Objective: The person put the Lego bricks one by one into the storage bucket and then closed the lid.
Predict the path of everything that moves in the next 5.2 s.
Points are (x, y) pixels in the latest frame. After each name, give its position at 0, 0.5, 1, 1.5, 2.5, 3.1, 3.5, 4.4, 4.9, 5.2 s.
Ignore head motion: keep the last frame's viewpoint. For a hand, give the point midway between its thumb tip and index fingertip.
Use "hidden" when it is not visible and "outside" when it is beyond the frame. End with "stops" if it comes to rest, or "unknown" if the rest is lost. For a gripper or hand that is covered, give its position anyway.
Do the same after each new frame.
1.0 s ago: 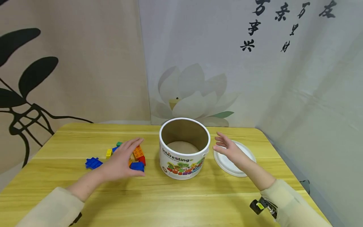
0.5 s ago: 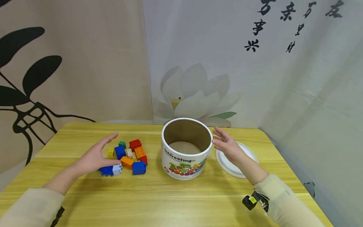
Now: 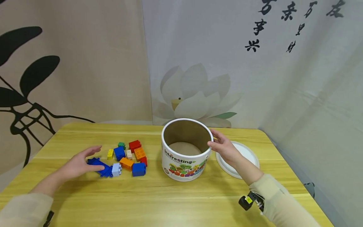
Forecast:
long blue Lego chassis plate: (100, 167) (99, 167) (98, 171) (97, 167) (114, 147) (130, 134) (147, 129) (183, 129) (181, 138) (180, 142)
left hand: (101, 156) (99, 169) (96, 174) (95, 170) (112, 149) (127, 136) (144, 131) (178, 130) (185, 132) (167, 126)

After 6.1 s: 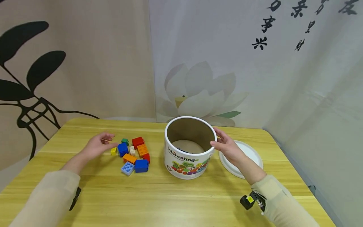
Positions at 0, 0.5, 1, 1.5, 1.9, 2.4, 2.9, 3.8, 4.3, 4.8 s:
small yellow Lego brick: (113, 151) (113, 151) (114, 149) (110, 146) (110, 140) (117, 132) (132, 123) (166, 119) (184, 125) hidden
left hand: (114, 140) (112, 148) (113, 150) (110, 147) (110, 141) (118, 133) (132, 124) (165, 120) (183, 125) (180, 125)

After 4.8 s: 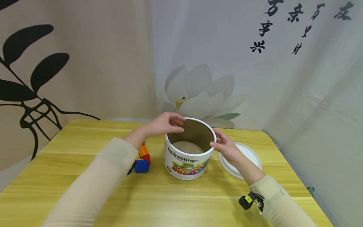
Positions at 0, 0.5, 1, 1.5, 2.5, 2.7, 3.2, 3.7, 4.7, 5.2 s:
blue square Lego brick: (124, 150) (124, 150) (124, 150) (124, 149) (122, 149) (120, 149) (117, 144) (120, 139) (141, 127) (163, 125)
left hand: (180, 126) (142, 128) (121, 139) (120, 147) (120, 149) (119, 147) (116, 142) (119, 137) (139, 125) (160, 123)

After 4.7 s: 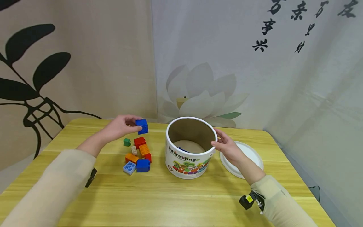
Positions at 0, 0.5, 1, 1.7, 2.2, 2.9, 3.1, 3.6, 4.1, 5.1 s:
blue square Lego brick: (142, 126) (164, 124) (182, 127) (184, 146) stops
small green Lego brick: (127, 142) (127, 142) (127, 142) (127, 142) (127, 142) (128, 142) (129, 144) (128, 143) (133, 134) (152, 126)
left hand: (140, 125) (160, 123) (179, 126) (167, 123) (134, 129) (127, 141) (127, 144) (128, 143) (132, 134) (152, 126)

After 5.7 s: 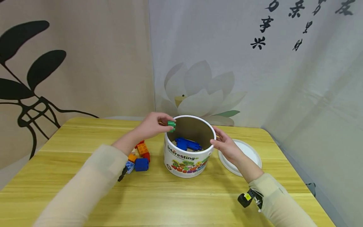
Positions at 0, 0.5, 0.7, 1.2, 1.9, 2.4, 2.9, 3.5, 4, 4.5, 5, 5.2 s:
small green Lego brick: (171, 125) (185, 127) (188, 130) hidden hidden hidden hidden hidden hidden hidden hidden hidden
orange rectangular Lego brick: (132, 158) (132, 158) (132, 158) (132, 158) (132, 158) (130, 157) (127, 157) (126, 146) (131, 137) (143, 130) (160, 126) (168, 126)
left hand: (171, 126) (184, 128) (186, 131) (170, 127) (129, 146) (128, 155) (125, 156) (123, 144) (127, 135) (139, 129) (155, 124) (163, 124)

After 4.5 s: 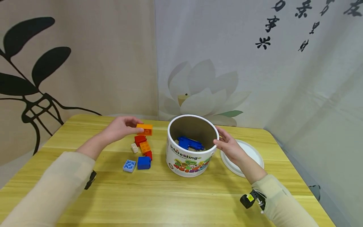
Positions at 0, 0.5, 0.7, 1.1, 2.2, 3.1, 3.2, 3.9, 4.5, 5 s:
orange rectangular Lego brick: (145, 129) (162, 126) (169, 126) (182, 128) hidden hidden hidden hidden hidden hidden
light blue square Lego brick: (129, 166) (129, 166) (129, 166) (129, 166) (129, 166) (129, 166) (129, 166) (129, 165) (130, 154) (134, 145)
left hand: (140, 128) (157, 124) (165, 124) (178, 126) (166, 127) (129, 157) (129, 159) (128, 165) (129, 155) (132, 145)

